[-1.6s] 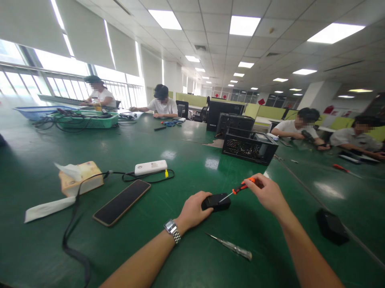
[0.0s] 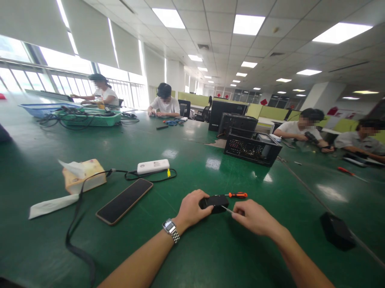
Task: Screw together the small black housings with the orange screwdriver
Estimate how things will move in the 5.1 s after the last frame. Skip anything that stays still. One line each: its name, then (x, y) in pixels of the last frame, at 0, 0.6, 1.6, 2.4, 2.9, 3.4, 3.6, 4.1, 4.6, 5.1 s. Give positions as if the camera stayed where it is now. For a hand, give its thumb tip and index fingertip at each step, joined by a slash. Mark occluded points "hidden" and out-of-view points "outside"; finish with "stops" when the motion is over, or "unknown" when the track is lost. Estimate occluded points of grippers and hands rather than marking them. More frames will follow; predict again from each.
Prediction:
orange-handled screwdriver: (236, 195) (236, 195) (236, 195) (236, 195) (236, 195) (236, 195) (240, 194) (260, 191) (258, 191) (254, 185)
clear tester screwdriver: (236, 214) (225, 222) (231, 232) stops
small black housing: (215, 203) (213, 199) (264, 181) (299, 202) stops
small black housing: (337, 231) (337, 231) (337, 231) (277, 207) (245, 194) (222, 206) (219, 202) (221, 205) (223, 207) (229, 211)
left hand: (211, 207)/(210, 200) (210, 207)/(209, 196) (206, 199)/(208, 190) (206, 199)/(209, 197) (211, 205)/(214, 195) (216, 212)/(218, 195) (213, 207)/(215, 193) (214, 209)/(217, 201) (215, 210)/(220, 206) (217, 213)/(223, 207)
right hand: (234, 215)/(236, 221) (219, 214)/(224, 219) (267, 184)/(268, 180) (317, 209)/(328, 206) (249, 199)/(240, 185) (238, 199)/(234, 190) (246, 199)/(242, 192) (266, 183)/(261, 185) (257, 184)/(256, 188) (247, 177)/(240, 169)

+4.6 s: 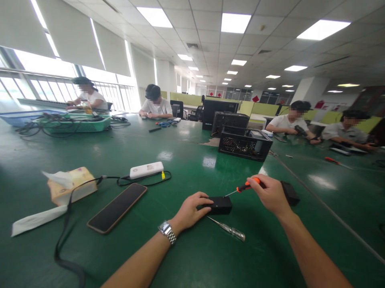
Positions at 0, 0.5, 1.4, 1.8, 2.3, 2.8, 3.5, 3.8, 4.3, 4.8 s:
orange-handled screwdriver: (243, 188) (236, 182) (240, 187) (234, 187) (237, 195) (242, 174) (237, 201) stops
clear tester screwdriver: (228, 229) (228, 229) (228, 229) (228, 229) (228, 229) (228, 229) (225, 227) (232, 216) (240, 215) (242, 209)
left hand: (211, 209)/(215, 204) (212, 211)/(218, 205) (212, 210)/(218, 204) (212, 210)/(217, 204) (212, 210)/(218, 204) (212, 211)/(218, 205) (207, 207)/(208, 199) stops
right hand: (249, 180)/(248, 184) (238, 174)/(231, 166) (240, 181)/(238, 177) (236, 182)/(233, 178) (228, 189)/(240, 194) (247, 176)/(247, 177) (231, 227)/(235, 224) (238, 223)/(240, 225) (244, 218)/(246, 222) (246, 210)/(251, 220)

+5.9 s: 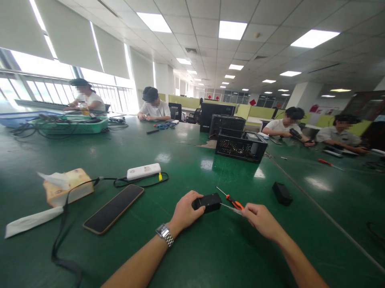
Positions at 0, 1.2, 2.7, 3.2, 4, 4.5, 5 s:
clear tester screwdriver: (238, 211) (227, 213) (219, 227) (222, 230) stops
small black housing: (282, 194) (282, 194) (282, 194) (282, 194) (281, 195) (262, 187) (211, 208)
small black housing: (208, 203) (208, 204) (208, 202) (258, 188) (304, 206) stops
right hand: (242, 209)/(249, 220) (227, 211)/(231, 223) (224, 221)/(224, 216) (270, 195)/(268, 188) (278, 195)/(287, 192) (264, 192)/(268, 185) (232, 207)/(229, 196)

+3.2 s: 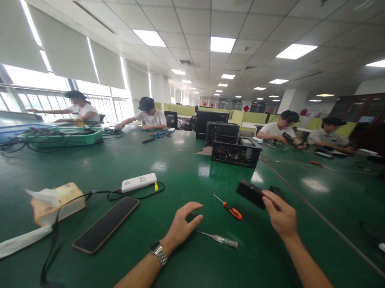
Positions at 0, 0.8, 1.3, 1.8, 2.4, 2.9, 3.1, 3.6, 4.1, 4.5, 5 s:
orange-handled screwdriver: (229, 209) (229, 209) (229, 209) (228, 209) (234, 205) (235, 205) (238, 209) (236, 212) (236, 208) (232, 218) (232, 218)
small black housing: (278, 194) (277, 199) (258, 193) (208, 218) (199, 210) stops
small black housing: (253, 194) (297, 210) stops
right hand: (266, 200)/(263, 194) (274, 200)/(283, 196) (261, 197)/(264, 191) (229, 215)/(226, 204) (246, 206)/(241, 208) (248, 208)/(244, 207) (249, 211)/(253, 221) (245, 213)/(251, 224) (244, 212)/(244, 209) (241, 219)/(240, 219) (241, 220)/(239, 220)

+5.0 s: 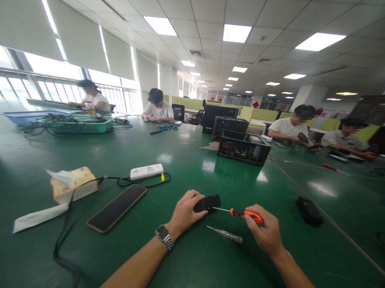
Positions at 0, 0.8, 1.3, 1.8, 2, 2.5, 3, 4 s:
orange-handled screwdriver: (239, 214) (236, 216) (232, 218) (235, 219) (234, 218) (236, 220) (236, 219) (243, 207)
right hand: (247, 216)/(245, 216) (248, 224)/(242, 221) (245, 228)/(240, 231) (248, 228)/(242, 228) (247, 226)/(241, 225) (242, 226)/(240, 222) (243, 218)/(241, 222) (248, 212)/(247, 211)

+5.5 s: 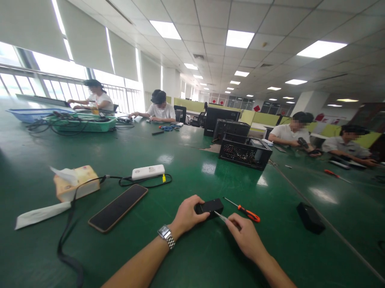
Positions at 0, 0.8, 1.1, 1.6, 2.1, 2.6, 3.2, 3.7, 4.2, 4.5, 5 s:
clear tester screwdriver: (227, 222) (224, 224) (216, 225) (225, 238) (229, 245) stops
small black housing: (210, 209) (210, 208) (212, 203) (212, 208) (215, 212) (282, 206) (277, 187) stops
small black housing: (311, 218) (311, 218) (311, 218) (311, 218) (311, 218) (311, 218) (311, 218) (286, 201) (216, 214) (213, 210) (211, 207)
left hand: (208, 214)/(205, 207) (207, 213)/(206, 203) (208, 213)/(206, 203) (208, 215)/(206, 202) (209, 216)/(211, 203) (203, 207)/(205, 200) (202, 209)/(205, 204) (205, 210)/(206, 203) (211, 217)/(212, 200) (210, 215)/(208, 205) (207, 213)/(206, 202)
right hand: (227, 221)/(228, 231) (223, 223)/(226, 233) (216, 228)/(218, 235) (229, 241)/(230, 237) (226, 219)/(218, 208) (278, 207)/(282, 208) (283, 207)/(288, 203) (285, 207)/(291, 202) (234, 220)/(232, 203) (255, 211)/(251, 207) (246, 218)/(241, 217)

